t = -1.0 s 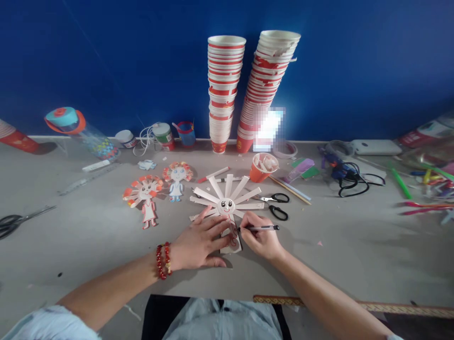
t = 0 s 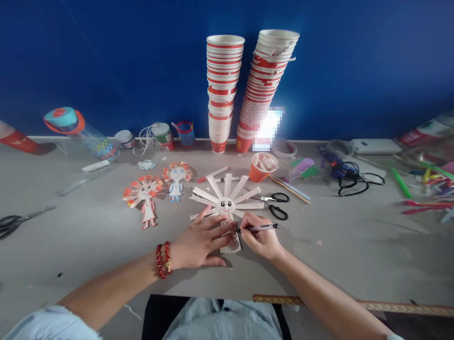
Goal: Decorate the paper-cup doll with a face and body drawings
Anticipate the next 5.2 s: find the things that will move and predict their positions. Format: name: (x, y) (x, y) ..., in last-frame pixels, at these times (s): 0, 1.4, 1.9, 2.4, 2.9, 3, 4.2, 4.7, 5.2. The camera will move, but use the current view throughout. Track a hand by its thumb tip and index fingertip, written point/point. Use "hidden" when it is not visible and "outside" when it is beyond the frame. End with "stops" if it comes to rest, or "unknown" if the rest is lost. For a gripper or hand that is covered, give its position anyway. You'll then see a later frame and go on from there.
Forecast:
black pen: (258, 228) (259, 227) (259, 225) (261, 228) (262, 237) stops
right hand: (243, 231)/(246, 234) (244, 230)/(248, 233) (245, 227)/(247, 231) (249, 229)/(249, 234) (247, 237)/(247, 242) stops

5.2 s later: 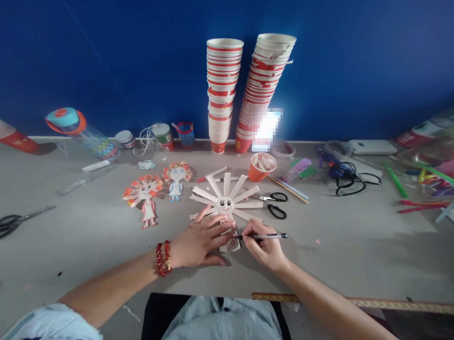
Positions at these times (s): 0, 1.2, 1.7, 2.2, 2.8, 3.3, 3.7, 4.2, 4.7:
black pen: (262, 236) (260, 242) (260, 242) (261, 242) (258, 244) stops
right hand: (246, 237)/(247, 241) (244, 241)/(246, 246) (245, 242)/(247, 247) (246, 243)/(249, 248) (242, 241)/(241, 244) (240, 241)/(238, 244) (240, 241)/(240, 245) stops

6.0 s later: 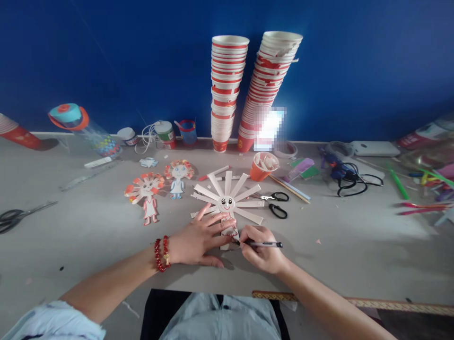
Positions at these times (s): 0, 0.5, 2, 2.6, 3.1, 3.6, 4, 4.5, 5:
black pen: (259, 244) (261, 242) (268, 254) (260, 255) (261, 253) (260, 240) (255, 243) (254, 245) (254, 251)
left hand: (226, 270)/(238, 238) (225, 270)/(238, 237) (223, 248)/(235, 239) (222, 245)/(236, 231) (224, 253)/(235, 236) (225, 256)/(236, 236) (226, 258)/(236, 236) stops
right hand: (245, 245)/(246, 247) (246, 243)/(249, 247) (246, 243)/(238, 241) (242, 241)/(236, 241) (242, 241)/(236, 241) (243, 238)/(240, 241) (242, 240)/(238, 242) (241, 242)/(238, 245) (240, 248)/(237, 250)

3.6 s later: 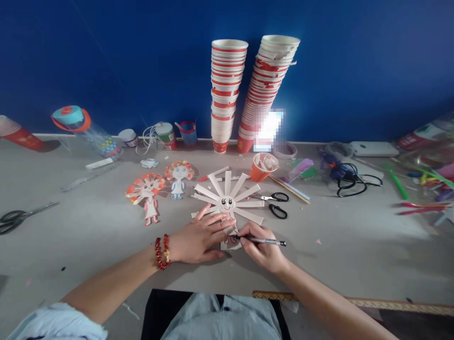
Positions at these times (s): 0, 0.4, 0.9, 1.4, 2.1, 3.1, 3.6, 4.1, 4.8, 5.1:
black pen: (260, 240) (255, 243) (254, 245) (254, 251) (254, 247) (253, 245) (259, 240) (256, 252) stops
left hand: (225, 255)/(236, 236) (227, 257)/(236, 236) (226, 257)/(235, 238) (227, 259)/(236, 238) (221, 242)/(233, 237) (223, 244)/(234, 236) (222, 242)/(237, 233) (223, 242)/(237, 231) (221, 243)/(237, 230) (219, 256)/(233, 244)
right hand: (244, 238)/(240, 241) (242, 240)/(238, 242) (241, 242)/(239, 245) (240, 247)/(238, 250) (240, 246)/(237, 247) (242, 246)/(238, 247) (242, 241)/(241, 243) (240, 245)/(231, 241) (238, 239)/(232, 238) (238, 240)/(231, 240)

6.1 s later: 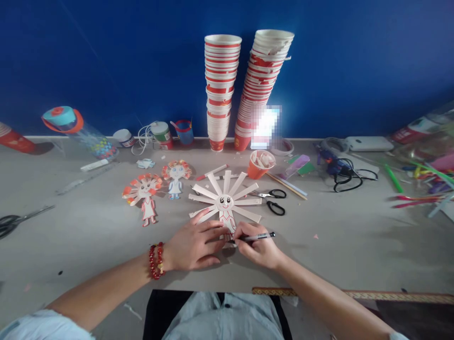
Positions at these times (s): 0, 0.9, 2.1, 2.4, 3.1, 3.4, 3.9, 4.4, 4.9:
black pen: (253, 237) (252, 234) (257, 248) (249, 256) (251, 256) (254, 258) (249, 231) (246, 231) (245, 235)
left hand: (221, 262)/(229, 244) (222, 264)/(229, 244) (222, 265)/(229, 244) (223, 264)/(231, 245) (215, 233)/(228, 232) (214, 231)/(227, 233) (213, 230)/(228, 230) (209, 228)/(228, 226) (208, 229)/(223, 228)
right hand: (239, 241)/(238, 244) (240, 238)/(237, 241) (239, 242)/(232, 241) (236, 241)/(228, 239) (235, 242)/(225, 240) (237, 243)/(225, 239) (234, 235)/(233, 237) (232, 234)/(228, 236) (232, 234)/(228, 237)

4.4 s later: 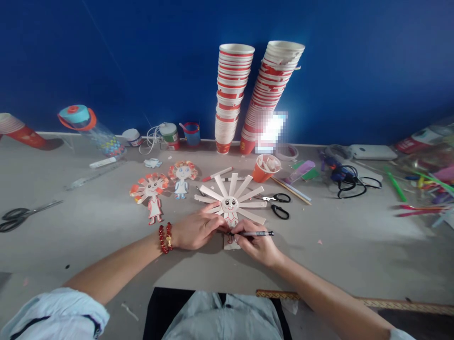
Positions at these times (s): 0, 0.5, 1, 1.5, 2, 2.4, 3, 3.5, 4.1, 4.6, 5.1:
left hand: (215, 229)/(234, 228) (214, 229)/(229, 229) (214, 230)/(229, 229) (214, 230)/(230, 230) (215, 229)/(230, 230) (215, 229)/(230, 230) (215, 231)/(231, 233) (215, 233)/(233, 235) (215, 235)/(232, 240) stops
right hand: (238, 235)/(233, 237) (237, 236)/(233, 239) (237, 236)/(233, 239) (237, 236)/(234, 240) (238, 237)/(235, 240) (240, 238)/(236, 240) (241, 239)/(237, 242) stops

